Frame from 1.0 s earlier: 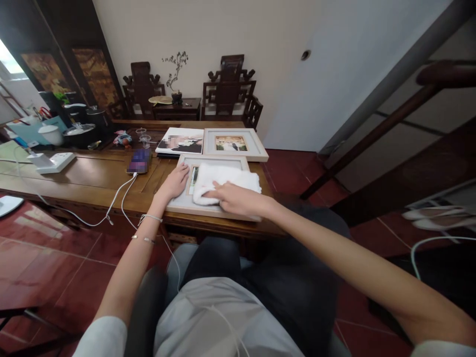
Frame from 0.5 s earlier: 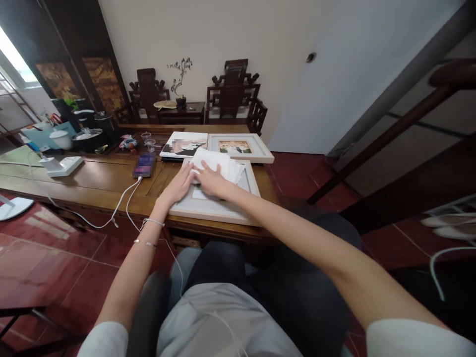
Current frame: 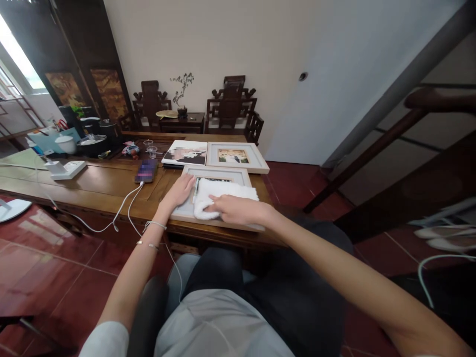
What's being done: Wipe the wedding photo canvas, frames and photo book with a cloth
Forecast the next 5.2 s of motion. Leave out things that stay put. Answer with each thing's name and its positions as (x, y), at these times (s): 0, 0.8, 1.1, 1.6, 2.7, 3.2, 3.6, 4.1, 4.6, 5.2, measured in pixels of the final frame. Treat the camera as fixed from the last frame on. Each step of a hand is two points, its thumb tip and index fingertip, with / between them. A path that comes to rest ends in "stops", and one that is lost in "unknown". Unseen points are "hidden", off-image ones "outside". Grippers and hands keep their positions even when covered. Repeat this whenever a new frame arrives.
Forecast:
white folded cloth: (224, 196) (235, 203) (214, 199) (270, 190) (253, 169) (258, 188) (256, 180) (239, 154) (238, 204) (233, 171)
left hand: (193, 179)/(196, 177) (189, 185)/(195, 179) (190, 186)/(197, 180) (190, 186)/(196, 180) (183, 188)/(195, 180) stops
right hand: (224, 214)/(203, 215) (226, 217)/(208, 222) (214, 217)/(196, 220) (264, 204)/(245, 206) (251, 180)/(237, 182) (255, 197)/(238, 200) (254, 193)/(236, 192) (241, 172)/(223, 168) (240, 221)/(218, 221) (230, 188)/(212, 181)

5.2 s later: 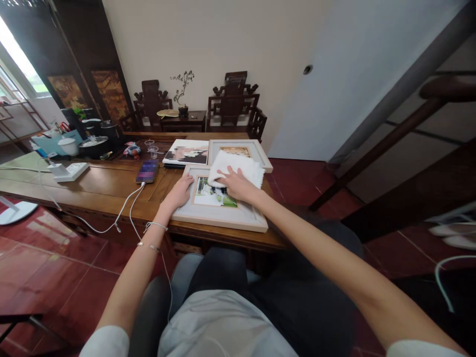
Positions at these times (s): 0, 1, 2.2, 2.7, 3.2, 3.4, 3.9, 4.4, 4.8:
white folded cloth: (236, 170) (234, 178) (224, 209) (219, 168) (222, 200) (218, 185) (216, 185) (215, 198) (215, 198)
left hand: (185, 189)/(196, 180) (190, 185)/(197, 180) (190, 185)/(197, 180) (194, 181)/(199, 178) (195, 178)/(199, 179) (193, 177)/(196, 171) (192, 175)/(195, 171) (191, 175)/(196, 178) (194, 181)/(198, 182)
right hand: (233, 187)/(214, 180) (230, 195)/(209, 189) (232, 227)/(203, 227) (213, 186)/(197, 178) (224, 217)/(199, 218) (212, 201)/(194, 196) (206, 200)/(192, 200) (215, 216)/(193, 218) unknown

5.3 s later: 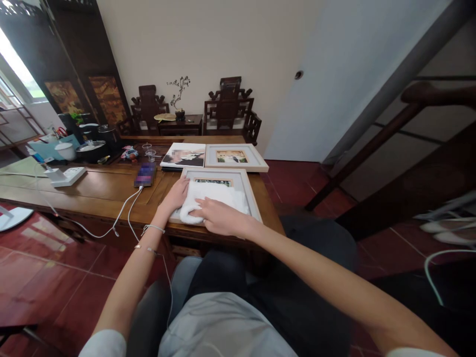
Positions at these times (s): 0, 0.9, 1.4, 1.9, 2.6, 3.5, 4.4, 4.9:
white folded cloth: (213, 200) (257, 180) (244, 199) (236, 180) (236, 167) (232, 172) (229, 180) (230, 194)
right hand: (209, 218)/(190, 218) (247, 193)/(235, 192) (244, 207)/(218, 195) (236, 195)/(214, 191) (234, 182)/(216, 172) (227, 189)/(208, 178) (224, 195)/(205, 185) (229, 210)/(204, 206)

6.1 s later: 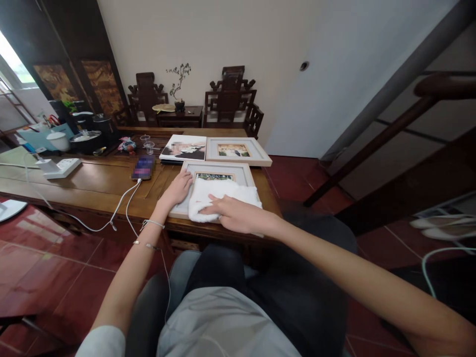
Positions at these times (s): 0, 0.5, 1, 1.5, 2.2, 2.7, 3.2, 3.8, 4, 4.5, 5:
white folded cloth: (223, 197) (217, 165) (239, 192) (216, 194) (223, 195) (275, 198) (238, 152) (256, 162) (261, 180) (239, 158) (241, 199)
left hand: (193, 179)/(196, 179) (192, 174)/(195, 167) (193, 176)/(196, 178) stops
right hand: (225, 216)/(196, 215) (203, 180)/(189, 176) (237, 211)/(213, 214) (216, 209)/(193, 214) (219, 210)/(199, 215) (267, 214)/(244, 219) (233, 168)/(217, 159) (250, 174)/(234, 173) (263, 196)/(239, 194) (244, 180)/(224, 168) (245, 219)/(215, 214)

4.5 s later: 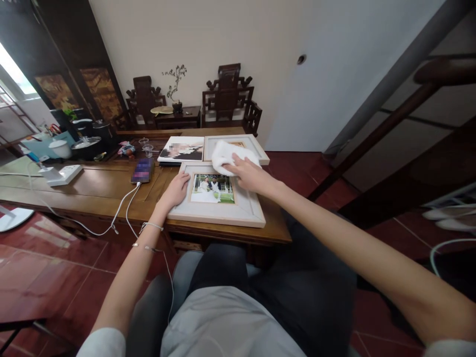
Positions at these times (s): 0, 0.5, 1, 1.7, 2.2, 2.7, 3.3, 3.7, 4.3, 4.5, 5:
white folded cloth: (235, 158) (237, 199) (232, 163) (226, 194) (236, 170) (226, 189) (213, 190) (208, 196) (206, 198) (238, 198) (226, 199)
left hand: (187, 183)/(193, 177) (187, 183)/(193, 177) (189, 183)/(194, 178) (189, 183)/(194, 178) (190, 183)/(193, 177) (190, 181)/(194, 176) (186, 171)/(191, 168) (185, 178)/(190, 171) (187, 181)/(192, 173) (186, 181)/(191, 174) (192, 182)/(193, 175)
right hand: (241, 179)/(220, 168) (242, 218)/(213, 214) (227, 180)/(212, 167) (228, 210)/(201, 201) (238, 186)/(214, 182) (228, 206)/(201, 197) (204, 205)/(187, 207) (199, 213)/(185, 213) (193, 218)/(182, 216) (228, 214)/(215, 221) (221, 217)/(205, 220)

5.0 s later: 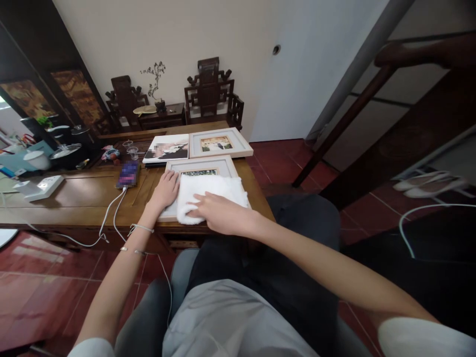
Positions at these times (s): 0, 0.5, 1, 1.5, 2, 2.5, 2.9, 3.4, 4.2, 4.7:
white folded cloth: (211, 196) (252, 175) (253, 180) (237, 156) (190, 159) (238, 159) (241, 187) (217, 161) (219, 158) (221, 195)
right hand: (207, 214)/(192, 219) (247, 189)/(230, 191) (249, 197)/(229, 199) (232, 163)/(218, 160) (187, 170)/(178, 172) (238, 169)/(223, 174) (247, 185)/(218, 185) (220, 176)/(200, 174) (215, 171)/(199, 167) (229, 211)/(202, 214)

